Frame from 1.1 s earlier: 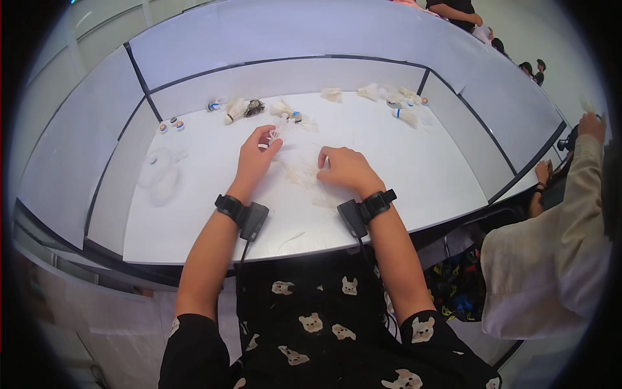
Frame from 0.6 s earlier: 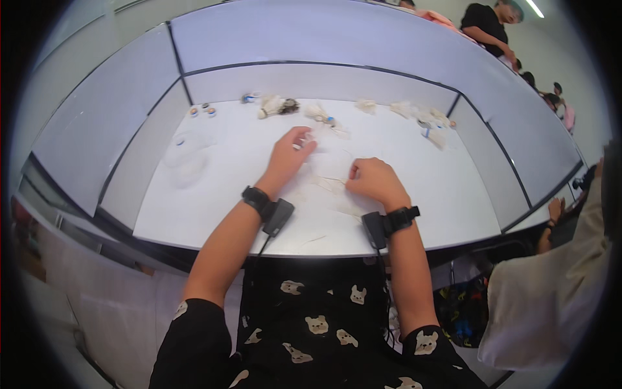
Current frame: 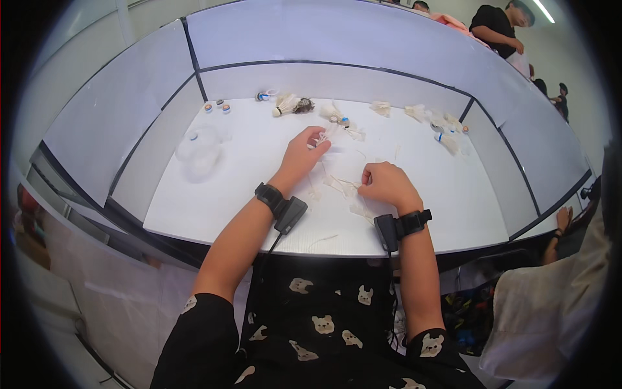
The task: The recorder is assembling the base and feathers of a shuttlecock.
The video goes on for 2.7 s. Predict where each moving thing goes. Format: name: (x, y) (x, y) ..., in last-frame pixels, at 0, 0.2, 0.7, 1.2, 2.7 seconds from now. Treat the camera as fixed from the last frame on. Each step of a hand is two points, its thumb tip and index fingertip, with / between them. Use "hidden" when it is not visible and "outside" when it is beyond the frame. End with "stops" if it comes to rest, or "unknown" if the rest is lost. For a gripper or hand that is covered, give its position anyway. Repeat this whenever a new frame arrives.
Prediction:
white feather: (349, 184) (350, 181) (350, 161) (356, 155) hidden
right hand: (364, 189)/(369, 186) (363, 189)/(368, 186) (363, 165)/(365, 165) (368, 155)/(369, 161) (361, 188)/(363, 179)

